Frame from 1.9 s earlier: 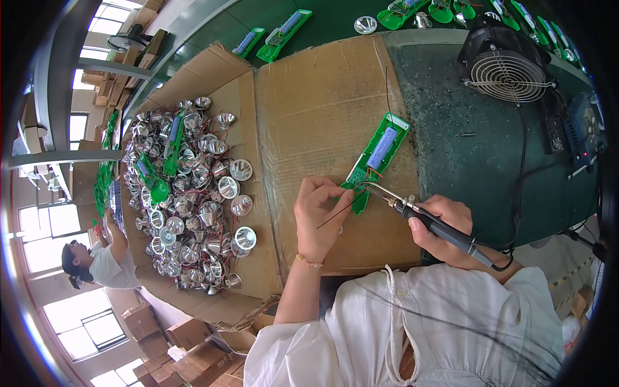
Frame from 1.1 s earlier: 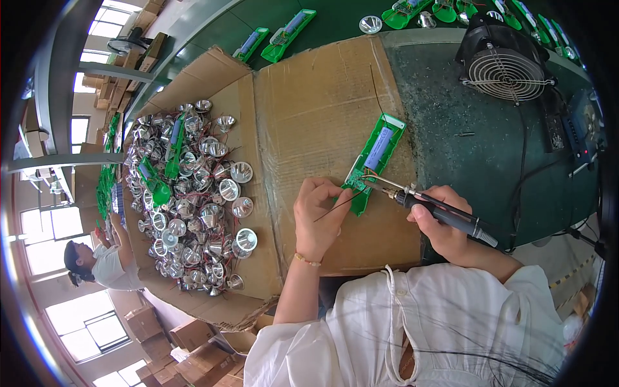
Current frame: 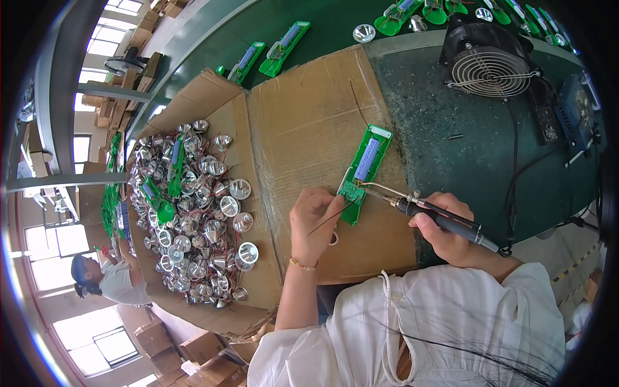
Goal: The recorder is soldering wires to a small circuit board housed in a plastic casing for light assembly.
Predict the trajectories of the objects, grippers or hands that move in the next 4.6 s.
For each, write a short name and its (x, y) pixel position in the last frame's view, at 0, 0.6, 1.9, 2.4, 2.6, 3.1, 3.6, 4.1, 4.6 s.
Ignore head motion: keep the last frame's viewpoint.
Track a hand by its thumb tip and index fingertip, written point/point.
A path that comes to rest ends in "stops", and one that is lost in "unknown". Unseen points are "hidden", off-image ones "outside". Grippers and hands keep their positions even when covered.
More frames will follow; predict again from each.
soldering iron with solder feeder: (437, 216) (484, 177) (484, 181) (484, 177) (482, 179) (477, 183) (477, 177) (475, 175) (480, 163)
green casing with battery and circuit board: (364, 172) (363, 177) (392, 213) (384, 201) (357, 113) (355, 25) stops
green casing with battery and circuit board: (284, 48) (284, 48) (284, 48) (284, 48) (284, 48) (284, 48) (284, 48) (319, 103) (354, 173)
silver reflector cup with wires: (333, 237) (327, 234) (380, 270) (372, 210) (369, 186) (331, 54) stops
left hand: (340, 198)/(335, 201) (379, 138)/(366, 133) (362, 159)/(371, 165) (368, 146)/(373, 161) (355, 68)/(353, 82) (300, 32)/(286, 17) (282, 76)/(278, 71) (307, 132)/(307, 134) (239, 198)/(224, 201)
right hand: (420, 215)/(423, 204) (471, 170)/(472, 166) (474, 172)/(474, 168) (476, 167)/(477, 167) (473, 170)/(474, 168) (463, 177)/(465, 174) (462, 168)/(463, 167) (465, 165)/(464, 164) (472, 154)/(468, 153)

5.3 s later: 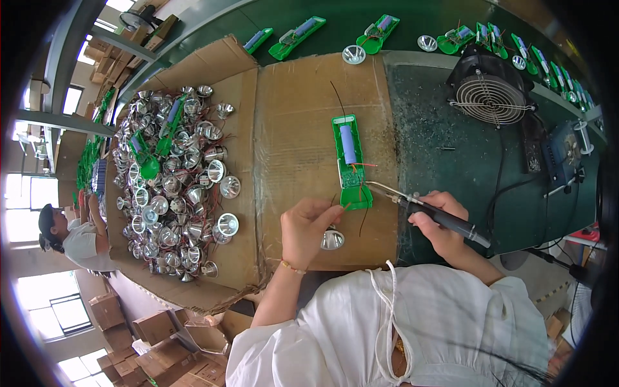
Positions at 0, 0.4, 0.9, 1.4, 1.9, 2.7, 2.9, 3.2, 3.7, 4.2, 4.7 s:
soldering iron with solder feeder: (435, 214) (426, 209) (424, 202) (428, 211) (436, 213) (435, 212) (436, 212) (449, 207) (452, 200) (450, 198) (432, 198)
green casing with battery and circuit board: (351, 162) (351, 162) (351, 162) (351, 162) (351, 162) (351, 162) (351, 162) (351, 162) (340, 157) (339, 124) (371, 5)
silver reflector cup with wires: (332, 239) hidden hidden hidden hidden hidden hidden (331, 216) hidden hidden hidden
left hand: (336, 204)/(335, 203) (344, 191)/(340, 197) (345, 190)/(339, 199) (345, 190)/(339, 198) (350, 205)/(348, 198) (353, 194)/(350, 196) (353, 194)/(348, 197) (346, 204)/(339, 192) (340, 187)/(319, 190) (334, 156)/(310, 166) (357, 25)/(332, 25)
right hand: (419, 211)/(422, 201) (407, 203)/(411, 199) (408, 197)/(409, 194) (412, 206)/(414, 199) (419, 208)/(422, 199) (419, 208)/(422, 200) (421, 207)/(424, 200) (436, 202)/(438, 197) (442, 193)/(443, 190) (439, 191)/(439, 190) (417, 195)/(417, 191)

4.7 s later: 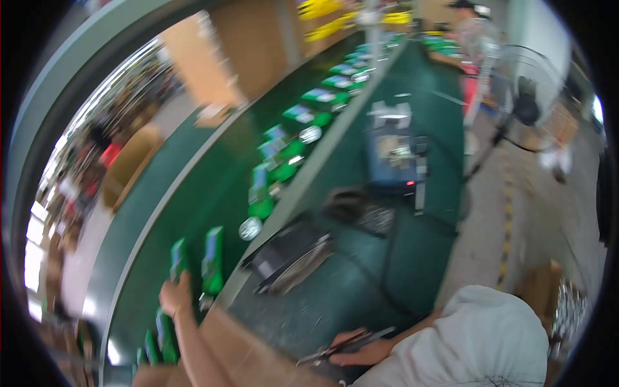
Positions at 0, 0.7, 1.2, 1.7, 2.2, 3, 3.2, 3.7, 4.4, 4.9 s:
soldering iron with solder feeder: (348, 345) (352, 341) (348, 330) (343, 327) (350, 332) (356, 336) (356, 338) (341, 370) (355, 374) (350, 374)
green casing with battery and circuit board: (179, 263) (196, 278) stops
green casing with battery and circuit board: (166, 334) (183, 308) outside (282, 382) stops
left hand: (190, 273)/(179, 285) (191, 312)/(180, 300) outside/(257, 386) outside outside outside outside outside outside outside
right hand: (336, 358)/(334, 353) (340, 351)/(339, 345) (335, 336)/(338, 334) (329, 335)/(331, 331) (332, 343)/(333, 338) (341, 343)/(342, 337) (340, 344)/(341, 339) (335, 376)/(327, 368) (345, 383)/(339, 375) (336, 383)/(337, 375)

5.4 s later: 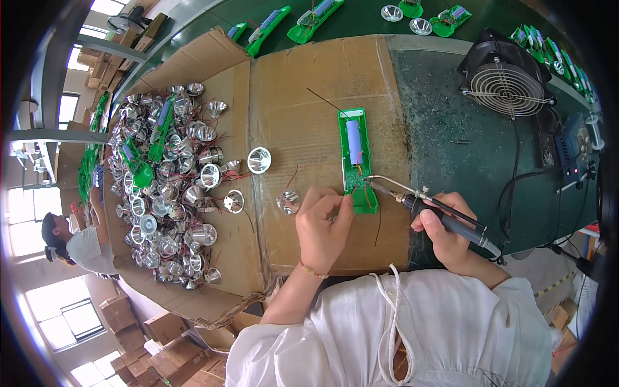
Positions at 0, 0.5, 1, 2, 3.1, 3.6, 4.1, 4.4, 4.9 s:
soldering iron with solder feeder: (442, 217) (435, 214) (438, 212) (463, 188) (464, 192) (462, 195) stops
green casing with battery and circuit board: (315, 19) (315, 19) (315, 19) outside (353, 138) stops
silver reflector cup with wires: (332, 217) hidden hidden (380, 26) stops
silver reflector cup with wires: (288, 201) (288, 201) (288, 201) hidden hidden (272, 179) (277, 175) (281, 172) (304, 201)
silver reflector cup with wires: (259, 160) (259, 160) (259, 160) hidden (276, 165) (277, 162) (295, 170) (304, 173) (325, 152)
left hand: (347, 197)/(344, 200) (347, 192)/(343, 196) (345, 191)/(341, 197) (351, 20)/(337, 25) (306, 190)/(282, 173) (296, 181)/(269, 173) (294, 166)/(286, 161) (271, 163)/(263, 149) (294, 172)/(294, 168)
right hand: (425, 210)/(429, 204) (413, 206)/(417, 201) (423, 206)/(425, 200) (447, 178)/(449, 177) (452, 180)/(453, 178) (446, 183)/(448, 182) (443, 182)/(445, 180) stops

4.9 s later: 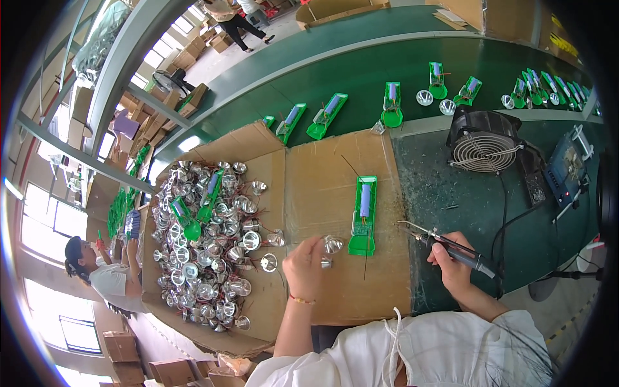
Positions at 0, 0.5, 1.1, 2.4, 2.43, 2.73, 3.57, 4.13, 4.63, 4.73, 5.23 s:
soldering iron with solder feeder: (451, 251) (441, 254) (426, 251) (424, 248) (423, 249) (424, 249) (436, 249) (430, 253) stops
silver reflector cup with wires: (326, 262) (334, 256) (343, 249) hidden hidden hidden (341, 252) hidden hidden hidden hidden
left hand: (319, 241)/(319, 237) (342, 237)/(339, 238) (355, 234)/(351, 237) (352, 235)/(345, 237) (351, 236)/(345, 237) (350, 235)/(343, 238) (323, 239)/(318, 234) (358, 242)/(355, 240) stops
right hand: (435, 244)/(438, 242) (424, 252)/(429, 242) (406, 248)/(412, 244) (405, 246)/(409, 243) (405, 246)/(409, 243) (405, 245)/(407, 240) (416, 241)/(420, 237) (412, 249)/(416, 243) stops

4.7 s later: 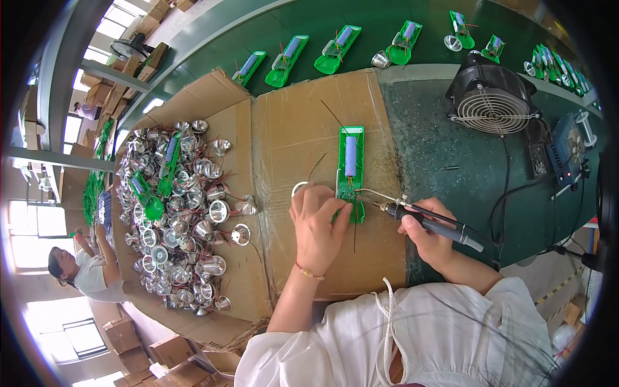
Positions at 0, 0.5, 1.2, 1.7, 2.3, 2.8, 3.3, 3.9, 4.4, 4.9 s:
soldering iron with solder feeder: (426, 222) (428, 223) (420, 220) (417, 219) (452, 210) (460, 210) (451, 206) (456, 210) (463, 203) (459, 205)
green casing with battery and circuit board: (350, 174) (350, 174) (350, 174) (350, 174) (348, 173) (354, 140) (382, 44) (415, 29) stops
green casing with battery and circuit board: (338, 49) (338, 49) (338, 49) (338, 49) (338, 49) (338, 49) (338, 49) (338, 49) (360, 124) (356, 183)
silver reflector cup with wires: hidden hidden (326, 223) hidden hidden (350, 197) (363, 85) (406, 52) stops
right hand: (405, 217)/(411, 211) (404, 215)/(410, 213) (402, 214)/(407, 208) (397, 213)/(401, 208) (440, 206)/(442, 201) (442, 201)/(443, 197) (434, 200)/(436, 195) (439, 204)/(443, 199) (446, 193)/(447, 192) (445, 195)/(446, 192)

